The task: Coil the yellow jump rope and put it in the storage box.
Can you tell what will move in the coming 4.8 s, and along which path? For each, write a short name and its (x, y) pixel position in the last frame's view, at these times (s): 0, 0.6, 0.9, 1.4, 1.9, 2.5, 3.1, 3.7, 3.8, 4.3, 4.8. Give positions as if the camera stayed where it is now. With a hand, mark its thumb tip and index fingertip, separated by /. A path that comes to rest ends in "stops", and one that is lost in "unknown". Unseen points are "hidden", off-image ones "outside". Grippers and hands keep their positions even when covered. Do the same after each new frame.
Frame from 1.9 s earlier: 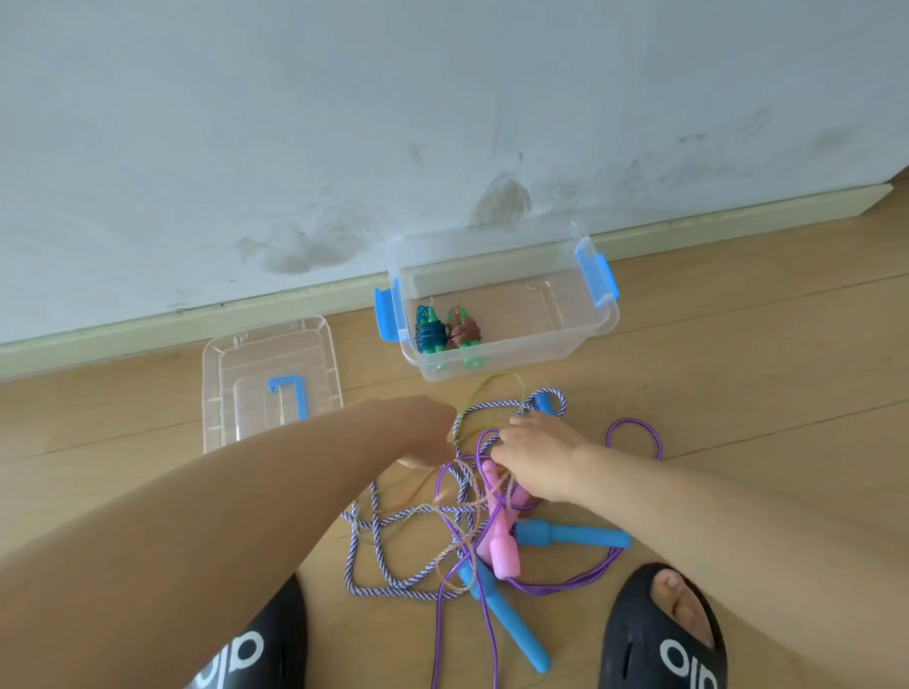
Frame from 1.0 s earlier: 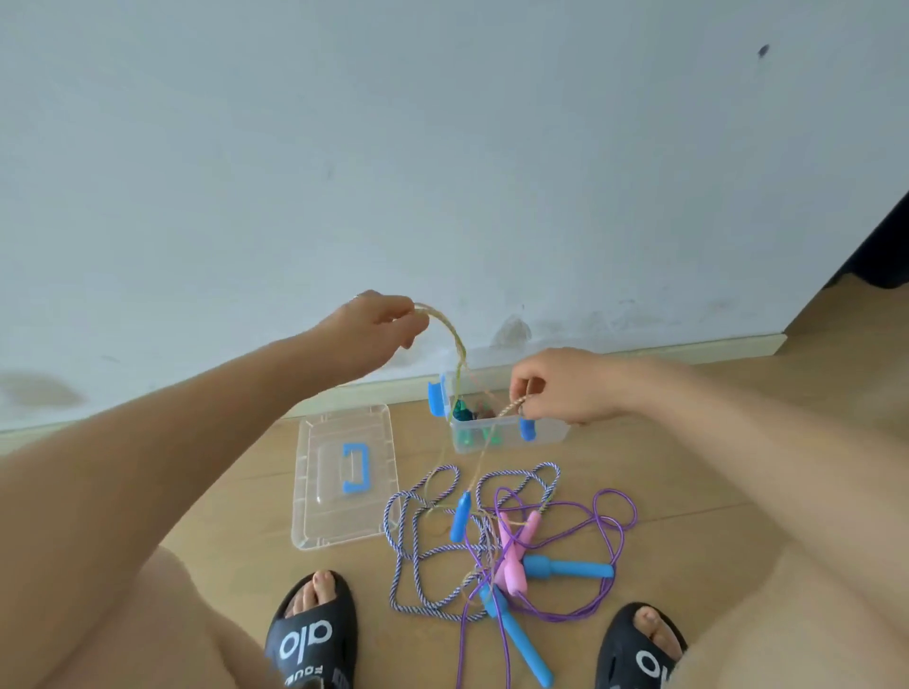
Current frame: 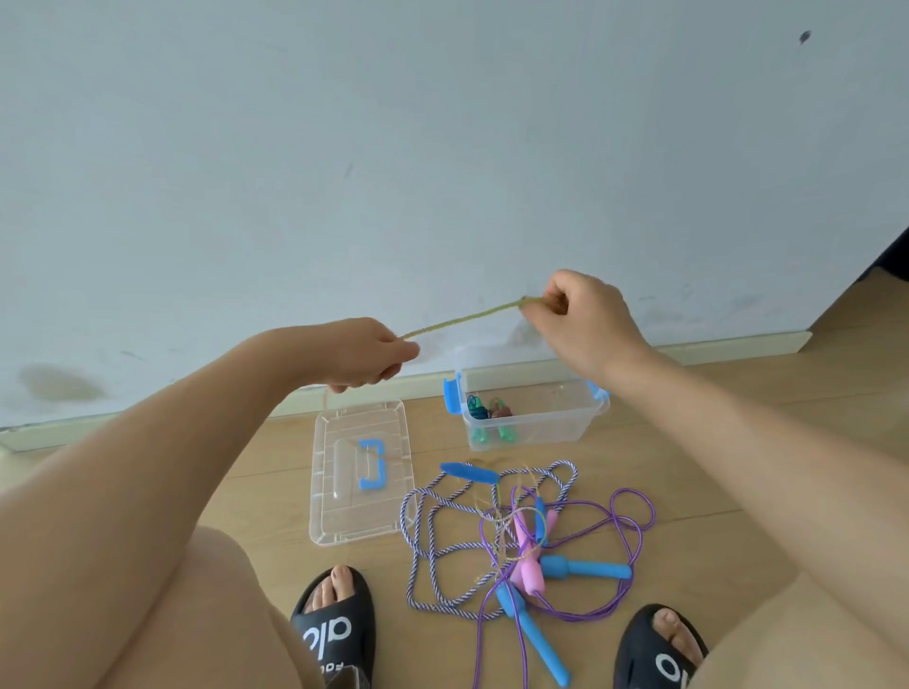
yellow jump rope with blue handles: (469, 317) (471, 340) (487, 343) (489, 299) (478, 274) (457, 341) (450, 249) (500, 340) (507, 337) (461, 321) (464, 319)
left hand: (412, 347)/(380, 371) (445, 382)/(447, 352) (456, 363)/(445, 381) (514, 358)/(505, 370) (540, 382)/(544, 326) (470, 228)/(486, 274) (479, 447)/(467, 419) (516, 387)/(507, 294) (544, 383)/(543, 339) (456, 201)/(453, 237) (377, 372)/(338, 320)
right hand: (531, 301)/(558, 316) (502, 325)/(505, 320) (529, 330)/(510, 308) (491, 266)/(496, 282) (473, 236)/(487, 257) (450, 320)/(445, 337) (505, 264)/(495, 285) (494, 250)/(481, 278) (484, 250)/(471, 276) (448, 357)/(433, 359) (493, 317)/(489, 296)

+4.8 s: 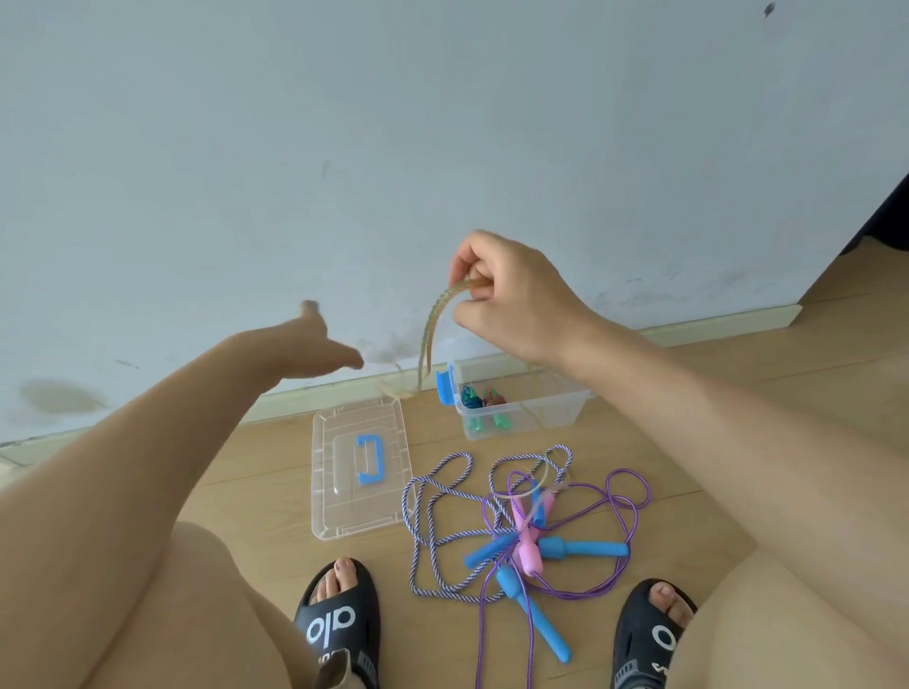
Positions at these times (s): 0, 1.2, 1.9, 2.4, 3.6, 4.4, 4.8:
yellow jump rope with blue handles: (438, 310) (443, 285) (439, 301) (428, 307) (415, 332) (427, 318) (421, 314)
left hand: (362, 367)/(322, 319) (426, 270)/(419, 311) (423, 304)/(428, 333) (403, 316)/(386, 339) (361, 359)/(339, 374) (407, 330)/(386, 355) (392, 323)/(367, 345)
right hand: (466, 306)/(460, 286) (458, 290)/(479, 305) (456, 286)/(465, 317) (453, 289)/(469, 320) (466, 298)/(480, 322) (452, 295)/(464, 322) (451, 297)/(465, 322)

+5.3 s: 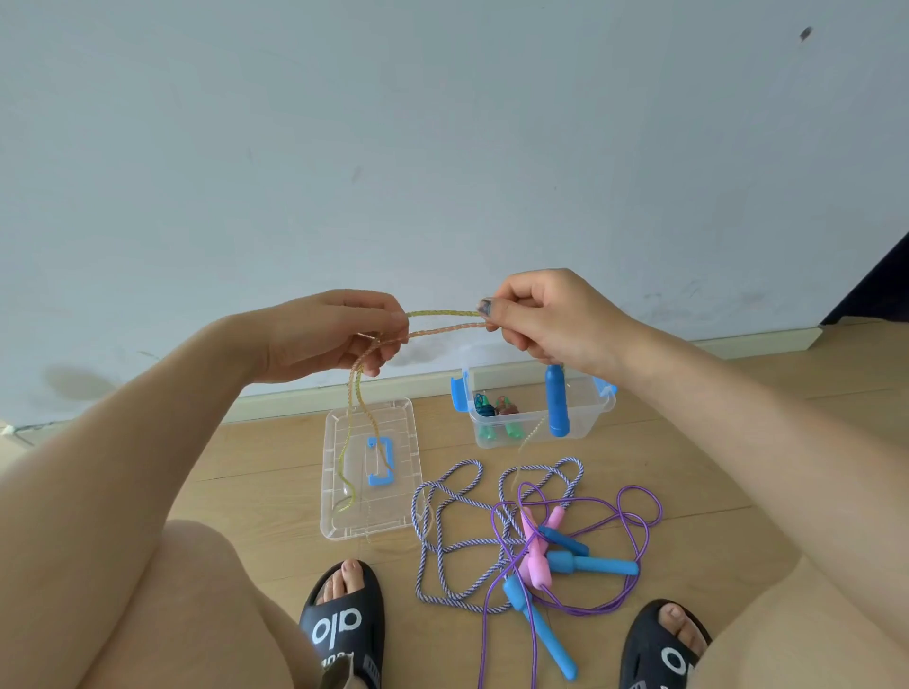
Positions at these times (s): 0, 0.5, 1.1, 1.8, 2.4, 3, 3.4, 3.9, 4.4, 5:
yellow jump rope with blue handles: (446, 321) (446, 334) (439, 356) (455, 330) (498, 350) (521, 383) (496, 368) (476, 327) (475, 333) (481, 320)
left hand: (403, 327)/(400, 350) (386, 356)/(397, 369) (357, 375)/(342, 389) (405, 326)/(394, 354) (471, 315)/(469, 338) (458, 314)/(434, 324) (542, 388)/(519, 390) (452, 348)/(454, 350) (470, 349)/(449, 352) (458, 341)/(436, 340)
right hand: (484, 307)/(496, 333) (477, 319)/(491, 343) (492, 326)/(507, 341) (500, 308)/(509, 316) (484, 302)/(488, 308) (509, 296)/(505, 297) (509, 298)/(503, 278) (505, 292)/(508, 312) (485, 310)/(491, 319) (500, 300)/(497, 308)

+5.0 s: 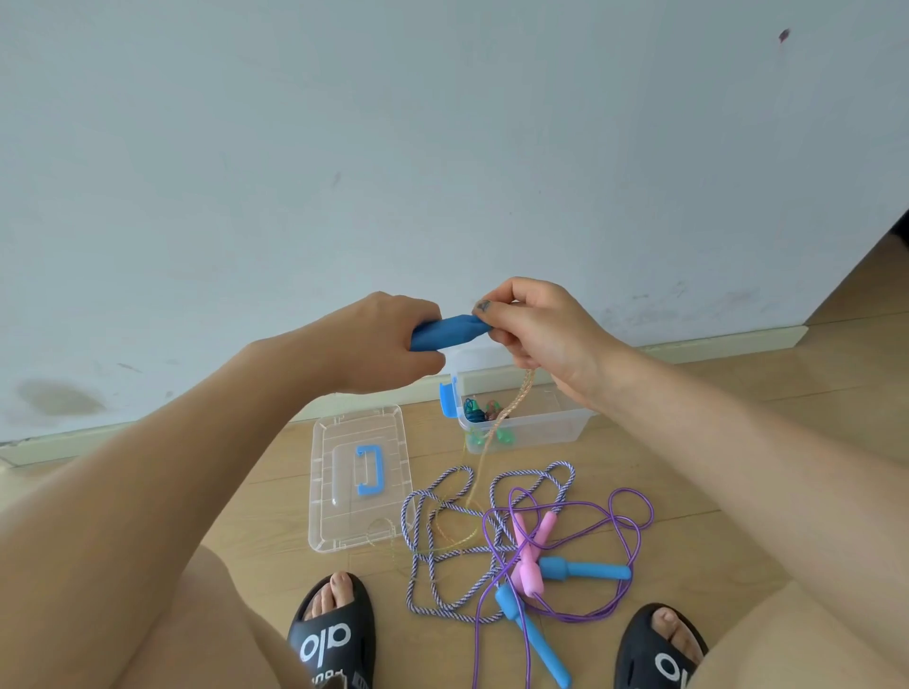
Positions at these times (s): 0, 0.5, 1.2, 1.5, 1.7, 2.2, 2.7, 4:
yellow jump rope with blue handles: (462, 330) (445, 293) (460, 380) (465, 396) (483, 402) (473, 346) (473, 341) (469, 351)
left hand: (438, 351)/(416, 352) (440, 328)/(409, 334) (484, 405)/(425, 368) (488, 406)/(445, 378) (499, 414)/(446, 390) (501, 355)/(437, 376) (507, 333)/(474, 371) (449, 371)/(461, 351)
right hand: (481, 308)/(477, 317) (496, 288)/(485, 302) (479, 386)/(497, 410) (470, 384)/(477, 395) (474, 359)/(492, 362) (483, 366)/(488, 375) (486, 376)/(469, 407) (481, 382)/(472, 415)

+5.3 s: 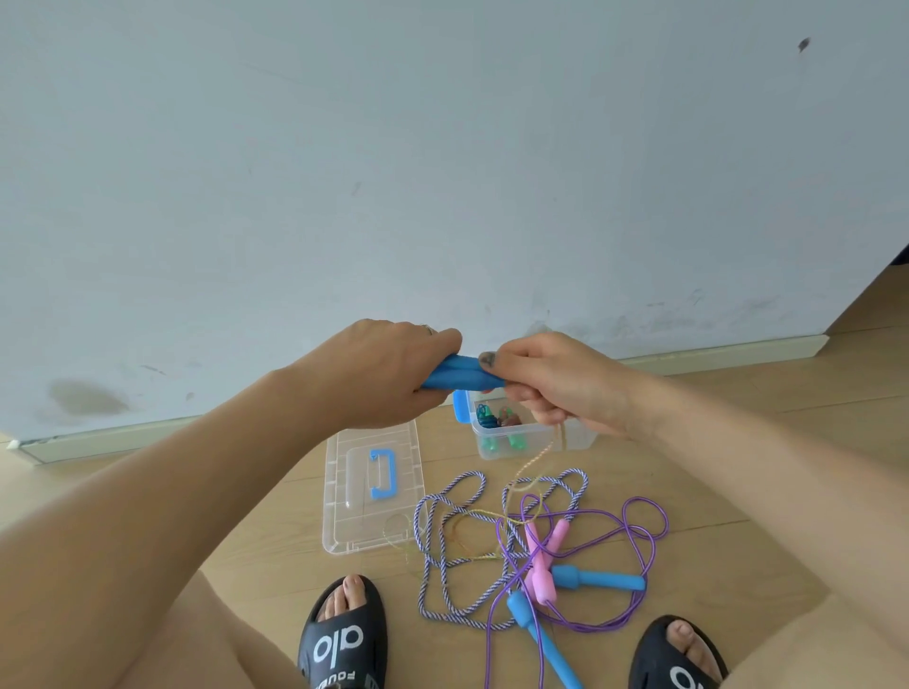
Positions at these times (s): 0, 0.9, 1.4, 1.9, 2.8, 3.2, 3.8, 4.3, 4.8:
yellow jump rope with blue handles: (464, 374) (441, 351) (451, 363) (452, 374) (501, 384) (449, 309) (462, 352) (477, 408) (503, 380)
left hand: (449, 375)/(437, 363) (405, 345)/(388, 351) (462, 370)/(401, 368) (438, 395)/(408, 388) (519, 403)/(474, 394) (465, 318)/(409, 342) (471, 355)/(443, 364) (483, 418)/(447, 401) (489, 398)/(510, 391)
right hand: (480, 355)/(516, 381) (539, 422)/(522, 401) (478, 388)/(489, 399) (462, 402)/(467, 414) (487, 334)/(510, 363) (478, 358)/(479, 413) (478, 355)/(507, 390) (458, 368)/(508, 395) (479, 383)/(503, 390)

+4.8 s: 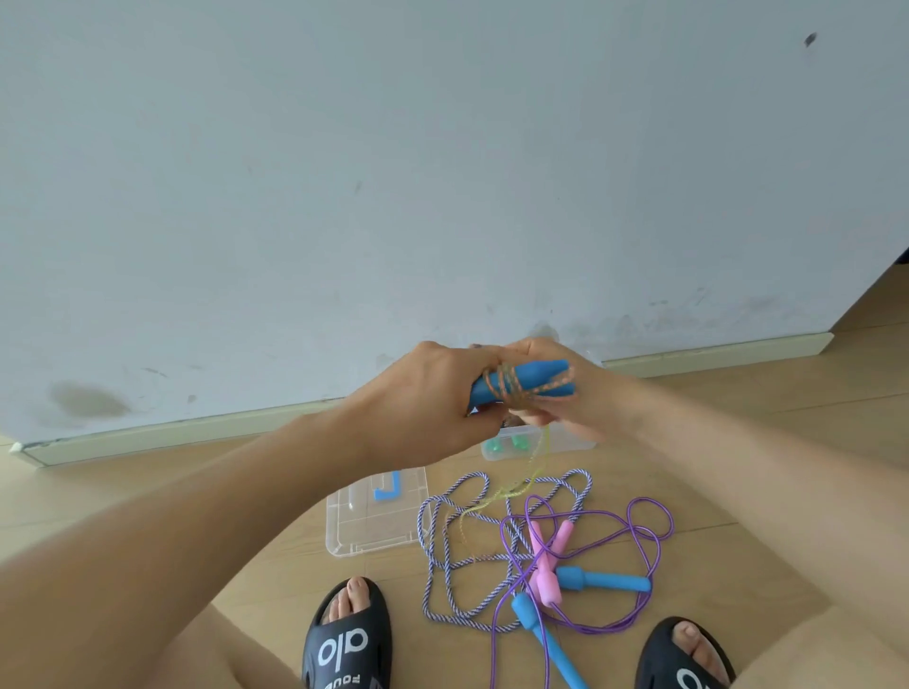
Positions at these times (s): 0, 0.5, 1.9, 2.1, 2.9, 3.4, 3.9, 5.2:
yellow jump rope with blue handles: (508, 382) (462, 353) (523, 403) (537, 394) (502, 351) (511, 342) (479, 316) (506, 364)
left hand: (494, 400)/(516, 393) (433, 357)/(421, 365) (488, 403)/(477, 381) (506, 389)/(504, 347) (443, 345)/(458, 328) (487, 316)/(497, 356) (454, 299)/(454, 322) (491, 334)/(475, 349)
right hand: (484, 385)/(508, 392) (487, 393)/(501, 435) (488, 378)/(501, 391) (509, 411)/(513, 405) (512, 305)/(481, 364) (526, 313)/(510, 344) (499, 324)/(478, 379) (503, 307)/(554, 337)

